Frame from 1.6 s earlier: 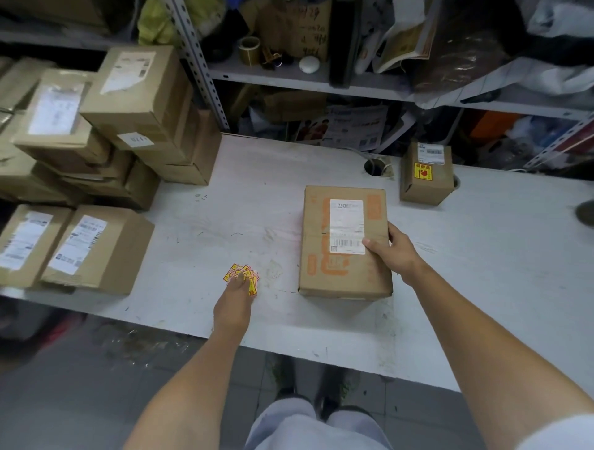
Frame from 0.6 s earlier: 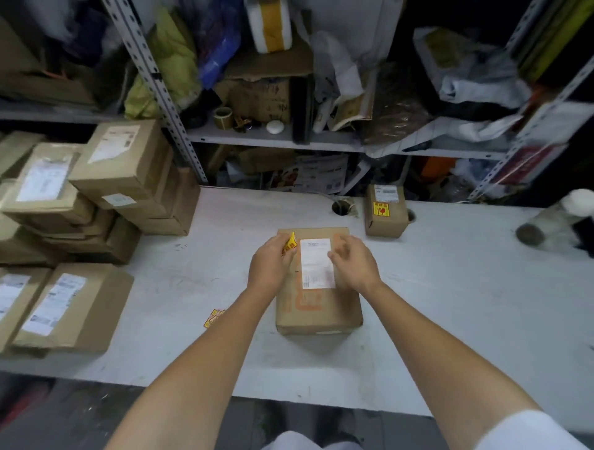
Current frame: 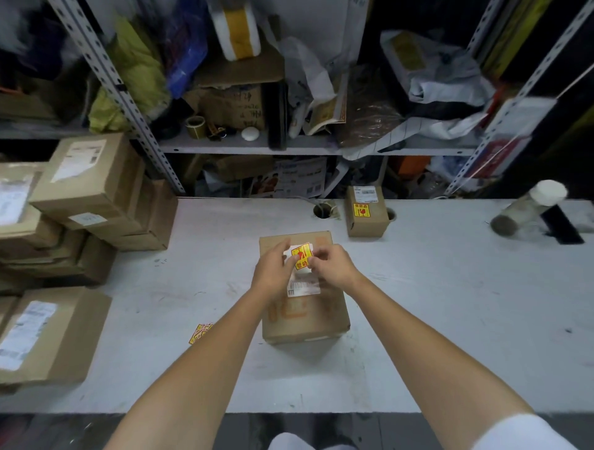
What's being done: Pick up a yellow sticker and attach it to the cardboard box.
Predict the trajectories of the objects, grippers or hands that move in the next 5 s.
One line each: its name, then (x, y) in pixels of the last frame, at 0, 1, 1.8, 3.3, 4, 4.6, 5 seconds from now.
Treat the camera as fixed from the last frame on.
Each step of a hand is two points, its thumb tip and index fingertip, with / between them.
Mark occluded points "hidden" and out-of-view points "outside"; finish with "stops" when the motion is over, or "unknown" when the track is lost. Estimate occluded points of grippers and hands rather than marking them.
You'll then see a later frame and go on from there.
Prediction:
yellow fragile sticker: (302, 256) (317, 261) (317, 266) (309, 261) (313, 262) (283, 272) (275, 268)
left hand: (297, 255)/(289, 237) (304, 251)/(309, 252) (305, 260)/(310, 263) (302, 253)/(305, 252) (306, 256)/(304, 256) (276, 266)/(270, 252) (267, 266)/(267, 265)
right hand: (310, 258)/(307, 260) (322, 251)/(316, 247) (321, 255)/(313, 251) (328, 243)/(320, 245) (334, 261)/(331, 264) (345, 271)/(349, 263) (325, 280)/(333, 273)

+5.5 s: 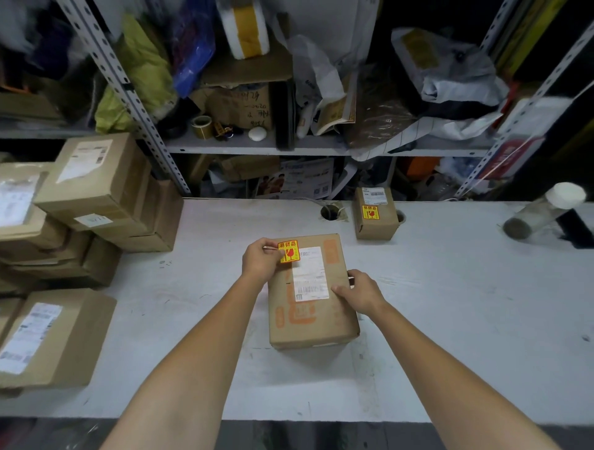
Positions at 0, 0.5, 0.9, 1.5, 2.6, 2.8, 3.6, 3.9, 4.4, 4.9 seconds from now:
large cardboard box with orange print: (311, 289) (311, 288) (310, 288) (308, 287) (346, 270) (383, 277) (460, 270) (470, 253) (449, 227) (446, 228)
yellow fragile sticker: (289, 251) (288, 257) (286, 257) (285, 256) (327, 228) (360, 234) (430, 233) (443, 220) (424, 198) (423, 198)
left hand: (283, 249)/(279, 246) (284, 255)/(279, 251) (286, 255)/(260, 242) (279, 259)/(267, 247) (318, 267)/(315, 255) (355, 273)/(347, 259) (438, 268)/(417, 256) (449, 253)/(428, 241) (429, 227)/(418, 220) (426, 226)/(415, 223)
right hand: (334, 285)/(342, 276) (334, 284)/(341, 274) (333, 284)/(341, 274) (332, 284)/(338, 274) (371, 270)/(382, 257) (406, 276)/(414, 265) (480, 269)/(480, 257) (492, 255)/(490, 244) (467, 227)/(470, 217) (465, 230)/(467, 221)

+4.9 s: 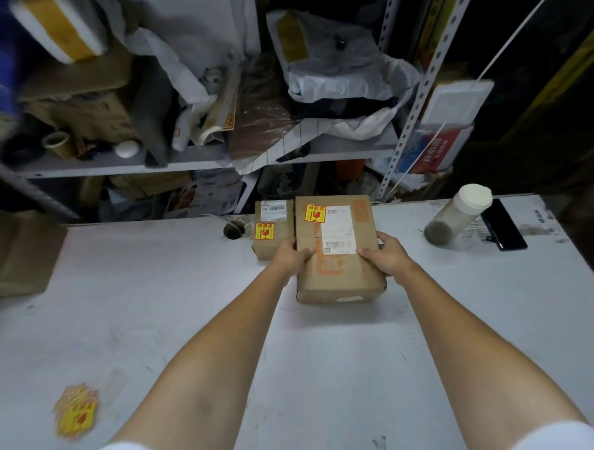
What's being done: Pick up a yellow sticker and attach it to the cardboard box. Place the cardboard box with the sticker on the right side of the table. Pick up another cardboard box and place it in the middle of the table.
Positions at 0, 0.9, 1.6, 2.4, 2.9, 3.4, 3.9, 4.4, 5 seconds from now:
narrow cardboard box with white label: outside outside outside outside outside outside outside (120, 351) (170, 343)
left hand: (313, 248)/(308, 243) (147, 280)/(154, 263) outside outside outside outside outside (73, 364)/(82, 348) (139, 352)/(146, 338)
right hand: (358, 250)/(367, 236) (228, 289)/(245, 281) (8, 342)/(37, 313) outside outside outside outside (122, 351)/(147, 307) (180, 341)/(192, 316)

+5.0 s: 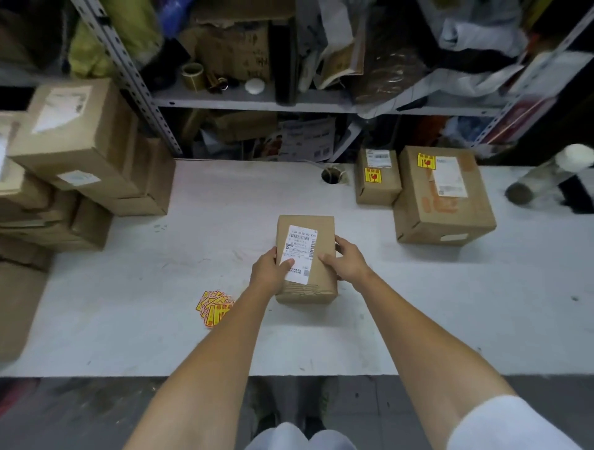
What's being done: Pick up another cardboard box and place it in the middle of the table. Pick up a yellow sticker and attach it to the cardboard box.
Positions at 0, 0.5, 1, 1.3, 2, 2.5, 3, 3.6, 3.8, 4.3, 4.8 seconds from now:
yellow fragile sticker: hidden hidden hidden hidden hidden (224, 301) (235, 258) (313, 222) (319, 226) (322, 231) (324, 234)
left hand: (290, 259)/(288, 251) (292, 257)/(288, 249) (222, 291)/(220, 281) (218, 308)/(214, 292) (227, 323)/(225, 303) (227, 311)/(227, 299) (225, 256)/(231, 253) (301, 227)/(312, 222) (310, 233)/(314, 220) (305, 227)/(311, 226) (310, 228)/(315, 231)
right hand: (321, 255)/(324, 238) (321, 256)/(323, 239) (322, 258)/(323, 241) (321, 258)/(323, 240) (322, 258)/(322, 240) (323, 258)/(323, 240) (321, 255)/(324, 248) (322, 223)/(321, 224) (329, 229)/(327, 226) (331, 222)/(323, 218) (330, 222)/(321, 219)

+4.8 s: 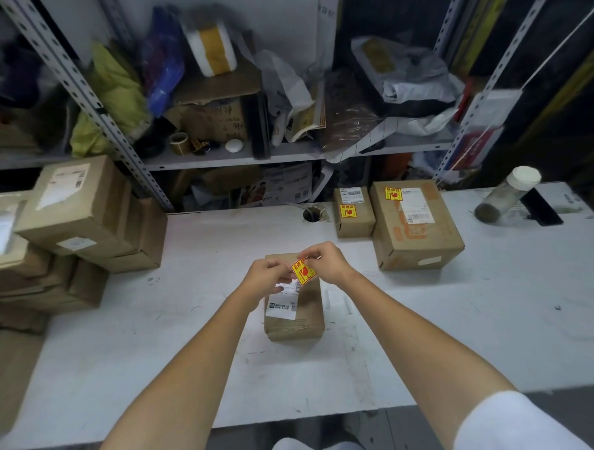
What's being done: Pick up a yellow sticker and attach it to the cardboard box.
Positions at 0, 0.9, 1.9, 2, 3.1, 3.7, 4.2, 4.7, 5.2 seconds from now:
narrow cardboard box with white label: (295, 299) (295, 299) (295, 299) (295, 299) (295, 299) (293, 294) (290, 286) (289, 282) (289, 281)
yellow fragile sticker: (303, 271) (297, 264) (311, 258) (308, 264) (279, 254) (272, 261) (274, 279) (272, 287) (274, 289)
left hand: (289, 267)/(294, 269) (294, 261)/(296, 263) (231, 267)/(224, 273) (228, 270)/(217, 266) (270, 257)/(273, 246) (263, 259)/(266, 251) (266, 279)/(265, 278) (266, 285)/(263, 283) (272, 290)/(264, 286)
right hand: (308, 259)/(300, 257) (297, 260)/(293, 262) (320, 249)/(314, 252) (319, 252)/(311, 253) (317, 261)/(322, 256) (308, 274)/(318, 269) (308, 266)/(314, 263) (300, 272)/(309, 266) (300, 272)/(308, 265)

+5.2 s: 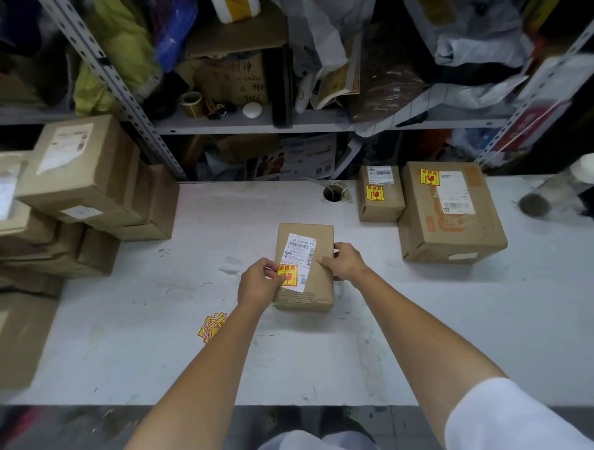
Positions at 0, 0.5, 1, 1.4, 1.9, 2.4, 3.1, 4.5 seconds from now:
narrow cardboard box with white label: (304, 265) (304, 266) (303, 266) (310, 242) (406, 193) (489, 179) (501, 174) (474, 189)
yellow fragile sticker: (288, 275) (285, 274) (287, 275) (293, 253) (384, 200) (471, 182) (484, 173) (464, 183)
left hand: (286, 275)/(277, 271) (297, 273)/(272, 260) (282, 266)/(278, 260) (290, 246)/(279, 236) (375, 197)/(365, 183) (456, 183)/(451, 176) (471, 180)/(457, 175) (207, 196)/(205, 190)
right hand: (317, 258)/(326, 250) (317, 258)/(326, 250) (319, 257)/(327, 245) (325, 240)/(341, 225) (419, 201)/(434, 179) (499, 184)/(508, 172) (503, 180)/(509, 167) (290, 180)/(299, 173)

